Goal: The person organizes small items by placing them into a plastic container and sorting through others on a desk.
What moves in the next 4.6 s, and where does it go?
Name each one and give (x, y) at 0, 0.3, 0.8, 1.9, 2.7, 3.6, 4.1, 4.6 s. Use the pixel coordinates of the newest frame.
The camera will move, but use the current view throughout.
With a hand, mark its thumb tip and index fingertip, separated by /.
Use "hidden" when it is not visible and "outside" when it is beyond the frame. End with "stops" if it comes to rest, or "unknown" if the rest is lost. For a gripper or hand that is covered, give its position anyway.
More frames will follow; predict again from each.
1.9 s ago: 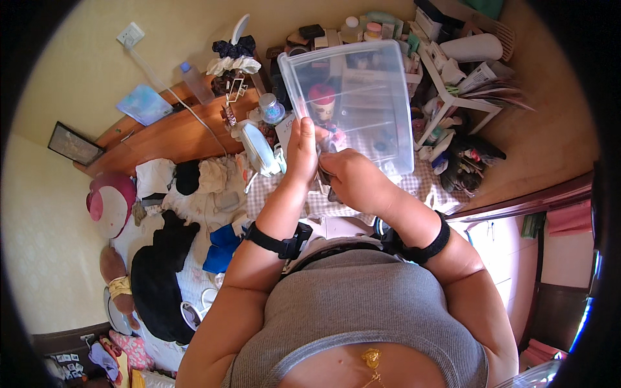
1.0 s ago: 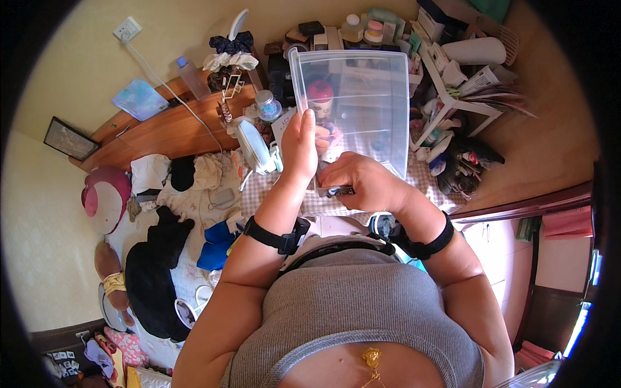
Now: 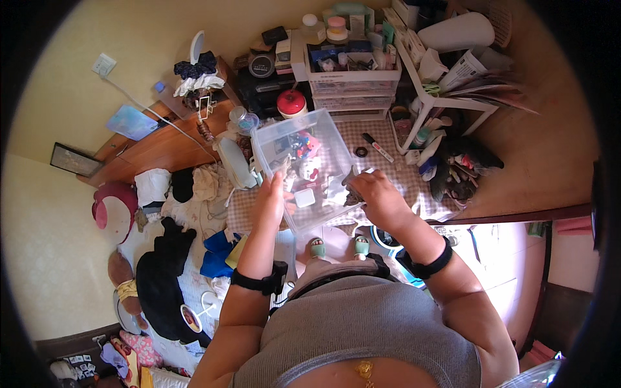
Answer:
clear plastic drawer: (306, 170) (319, 183) (352, 163) (358, 146) (360, 143) (357, 142) stops
dark gray cloth: (353, 187) (393, 173) hidden (396, 182) (396, 182) (396, 182) (396, 182) hidden
white tissue: (335, 191) (335, 191) (335, 191) (335, 191) (335, 191) (335, 191) (335, 191) (359, 121)
left hand: (278, 171)/(279, 173) (294, 184)/(292, 192) (343, 175)/(336, 182) (325, 168)/(325, 171) (329, 162)/(324, 161) (333, 154)/(341, 166) (333, 156)/(346, 166) (345, 167)/(333, 173)
right hand: (364, 200)/(354, 185) (391, 179)/(401, 162) (398, 189)/(397, 181) (396, 161)/(400, 149) (395, 150)/(398, 141) (396, 175)/(401, 160) (365, 198)/(361, 187) (378, 148)/(375, 129)

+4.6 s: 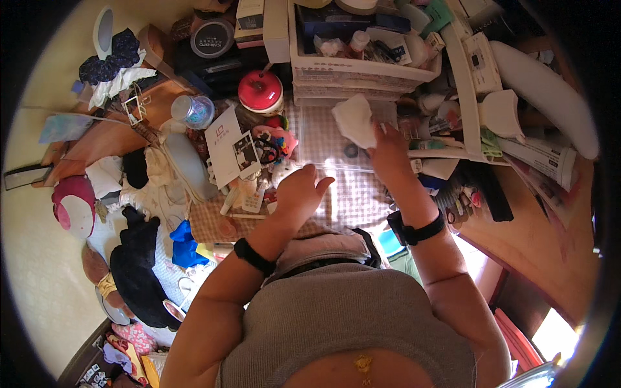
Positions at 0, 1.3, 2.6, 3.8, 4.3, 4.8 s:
clear plastic drawer: (344, 134) (349, 139) (349, 129) (353, 118) (365, 116) (365, 116)
white tissue: (354, 119) (334, 148) (332, 172) (336, 193) stops
instant photo: (245, 153) (245, 153) (245, 153) (245, 153) (207, 143) (206, 150)
left hand: (328, 175)/(312, 179) (310, 170)/(298, 141) (300, 160)/(290, 134) (306, 156)/(299, 134) (205, 153)/(200, 146) (211, 157)/(203, 149)
right hand: (370, 146)/(369, 122) (333, 163)/(323, 158) (357, 179)/(353, 168) (367, 152)/(367, 148) (269, 168)/(269, 157) (257, 165)/(257, 154)

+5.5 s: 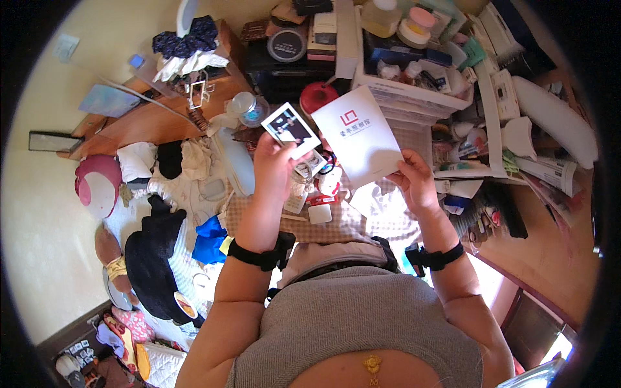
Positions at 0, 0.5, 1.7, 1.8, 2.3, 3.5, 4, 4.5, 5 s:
clear plastic drawer: (409, 141) (409, 141) (409, 141) (409, 141) (409, 141) (409, 141) (390, 149) (387, 142) (387, 142)
white envelope with red logo: (357, 136) (366, 149) (380, 157) (380, 161) (384, 155) (389, 159) (382, 140) (381, 134) (374, 131)
instant photo: (290, 130) (372, 154) (385, 164) (385, 165) (388, 159) (398, 165) (390, 142) (384, 134) (380, 128)
false eyelash box: (310, 164) (310, 164) (310, 164) (310, 164) (310, 164) (310, 164) (310, 164) (310, 164) (298, 140)
left hand: (293, 142)/(291, 130) (373, 165)/(372, 160) (344, 158)/(345, 147) (345, 163)/(345, 152) (344, 148)/(342, 139) (352, 150)/(351, 139) (366, 168)/(362, 156) (348, 159)/(348, 154) (283, 144)/(281, 138)
right hand: (399, 161)/(391, 154) (406, 171)/(397, 163) (408, 174)/(407, 160) (408, 174)/(408, 161) (406, 169)/(405, 156) (417, 170)/(415, 160) (405, 140)/(409, 133) (401, 136)/(407, 125) (387, 156)/(384, 145)

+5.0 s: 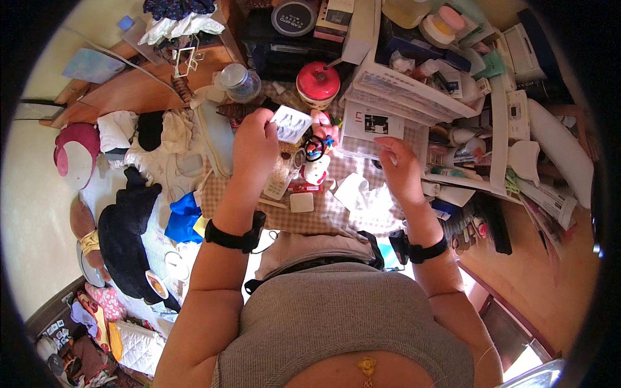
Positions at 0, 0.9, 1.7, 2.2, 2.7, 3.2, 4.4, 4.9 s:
false eyelash box: (290, 124) (383, 135) (371, 121) stops
fuzzy brown hair clip: hidden (284, 139) (284, 139) (286, 140) (323, 158) (374, 172) (411, 138) (412, 135)
left hand: (272, 125)/(270, 119) (362, 164)/(370, 153) (341, 180)/(346, 169) (279, 163)/(270, 156) (298, 176)/(300, 159) (349, 175)/(346, 174) (408, 151)/(395, 150) (388, 153)/(387, 151)
right hand: (382, 152)/(380, 140) (395, 146)/(395, 138) (393, 141)/(394, 131) (348, 180)/(345, 172) (357, 178)/(354, 156) (393, 175)/(388, 162) (411, 163)/(420, 145) (405, 159)/(408, 145)

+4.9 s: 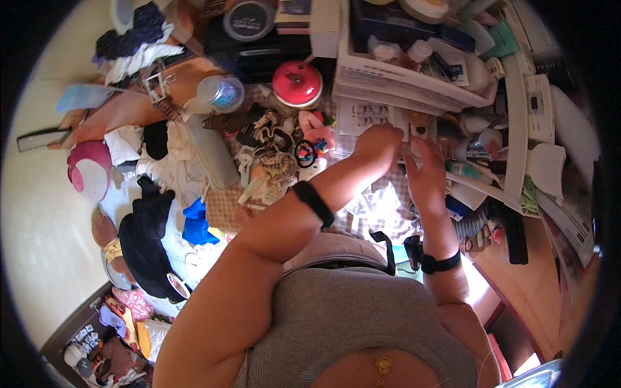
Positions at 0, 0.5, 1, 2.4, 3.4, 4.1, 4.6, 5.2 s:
bunch of hair ties: (272, 131) (278, 129) (296, 157) (358, 163) (354, 154) (331, 186) (339, 181) (348, 177)
left hand: (392, 149)/(392, 147) (266, 136)/(266, 123) (286, 157)/(277, 139) (267, 160)/(265, 151) (301, 141)/(292, 140) (325, 185)/(316, 180) (288, 151)/(278, 150) (269, 152)/(266, 143)
right hand: (411, 157)/(413, 140) (332, 165)/(332, 158) (328, 179)/(333, 152) (354, 169)/(354, 144) (349, 157)/(353, 137) (340, 177)/(329, 162) (340, 185)/(332, 161) (351, 179)/(342, 156)

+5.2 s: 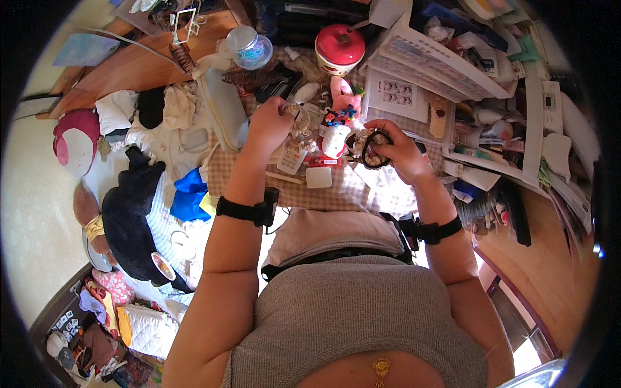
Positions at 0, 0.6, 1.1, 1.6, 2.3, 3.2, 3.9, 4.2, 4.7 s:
bunch of hair ties: (371, 147) (367, 144) (369, 129) (354, 142) (375, 127) (389, 136) (375, 140) (390, 133) (382, 92)
blonde braided hair band: (305, 124) (305, 135) (348, 158) (347, 153) (374, 131) (389, 139) (377, 147) (393, 139) (382, 95)
left hand: (287, 117)/(283, 108) (296, 131)/(299, 116) (338, 161)/(351, 142) (347, 151)/(341, 122) (320, 113)/(319, 99) (312, 112)/(310, 104) (356, 126)/(362, 118) (384, 124)/(395, 119) (377, 106)/(381, 87)
right hand: (373, 150)/(366, 127) (371, 149)/(361, 125) (367, 139)/(364, 115) (359, 160)/(344, 126) (379, 129)/(375, 106) (395, 140)/(391, 116) (384, 144)/(380, 117) (396, 129)/(400, 111) (382, 92)/(388, 85)

